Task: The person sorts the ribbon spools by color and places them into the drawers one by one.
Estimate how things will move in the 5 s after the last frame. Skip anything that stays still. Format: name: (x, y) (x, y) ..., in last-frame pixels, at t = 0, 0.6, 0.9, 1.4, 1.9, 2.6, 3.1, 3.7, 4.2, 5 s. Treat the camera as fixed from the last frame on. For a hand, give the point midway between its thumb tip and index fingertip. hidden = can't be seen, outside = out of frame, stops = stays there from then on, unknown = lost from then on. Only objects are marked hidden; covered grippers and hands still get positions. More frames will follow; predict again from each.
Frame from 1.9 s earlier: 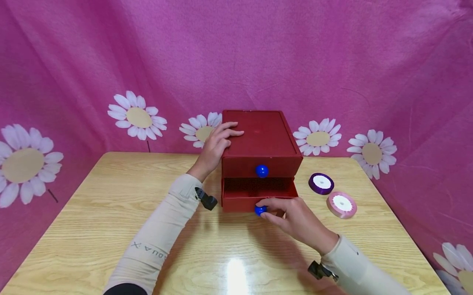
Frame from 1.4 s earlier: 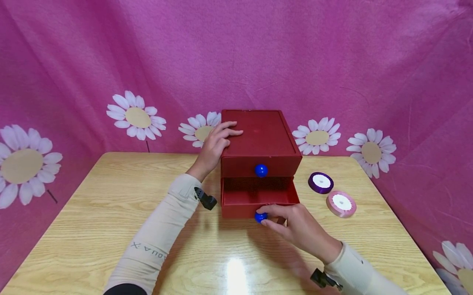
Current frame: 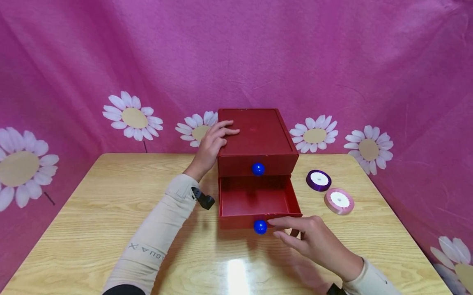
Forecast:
pink ribbon spool: (339, 201) (339, 201) (339, 201) (339, 200) (339, 201) (341, 196) (323, 185) (284, 192) (266, 194) (258, 201)
right hand: (273, 228) (308, 217) (319, 204) (329, 196) (330, 197) (332, 193) (317, 183) (282, 193) (266, 194) (259, 202)

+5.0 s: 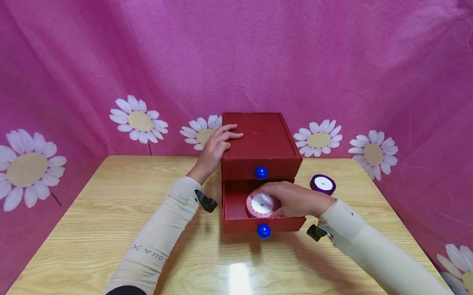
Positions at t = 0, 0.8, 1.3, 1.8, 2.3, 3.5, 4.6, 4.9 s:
red middle drawer with blue knob: (262, 222) (262, 222) (262, 222) (262, 222) (262, 222) (261, 209) (258, 188) (258, 187)
right hand: (263, 205) (261, 203) (280, 205) (279, 234) (266, 236) (264, 216) (258, 193) (259, 193)

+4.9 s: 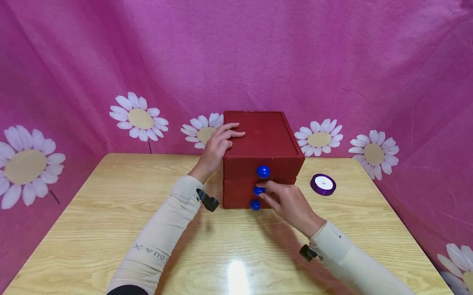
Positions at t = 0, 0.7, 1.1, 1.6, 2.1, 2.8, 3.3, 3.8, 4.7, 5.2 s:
red bottom drawer with blue knob: (256, 201) (256, 201) (256, 201) (256, 201) (255, 202) (255, 211) (257, 220) (257, 222) (258, 227) (259, 238)
right hand: (260, 192) (264, 194) (260, 202) (256, 204) (258, 203) (259, 215) (259, 225) (259, 229) (256, 235) (258, 246)

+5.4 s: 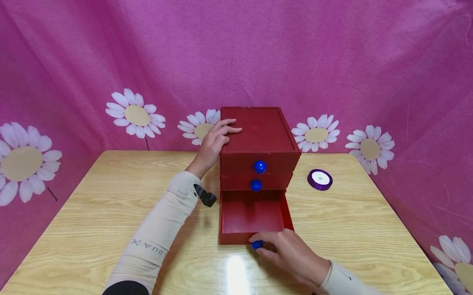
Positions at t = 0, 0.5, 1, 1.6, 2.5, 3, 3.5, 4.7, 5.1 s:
purple ribbon spool: (320, 179) (320, 179) (320, 179) (320, 179) (318, 178) (318, 178) (319, 181) (288, 205) (268, 212)
right hand: (255, 244) (256, 247) (266, 241) (301, 190) (312, 175) (314, 174) (315, 177) (282, 203) (264, 209)

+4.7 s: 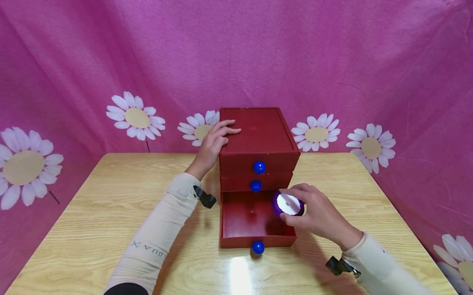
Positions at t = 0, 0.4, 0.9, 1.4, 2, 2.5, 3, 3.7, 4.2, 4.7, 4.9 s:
purple ribbon spool: (288, 205) (268, 212) (256, 214) (251, 213) stops
right hand: (282, 203) (264, 210) (253, 211) (249, 210) (249, 210) (251, 209) (261, 211) (256, 247) (252, 257) (254, 249) (254, 249)

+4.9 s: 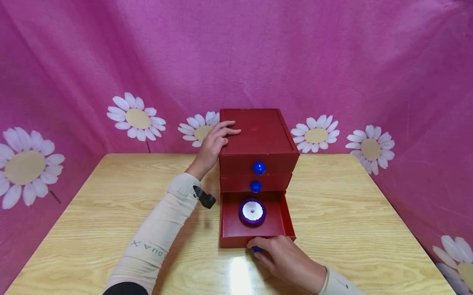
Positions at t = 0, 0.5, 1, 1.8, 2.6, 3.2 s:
red bottom drawer with blue knob: (256, 240) (256, 229) (254, 214) (253, 201) stops
right hand: (253, 249) (255, 236) (253, 221) (252, 208) (250, 204) (250, 203)

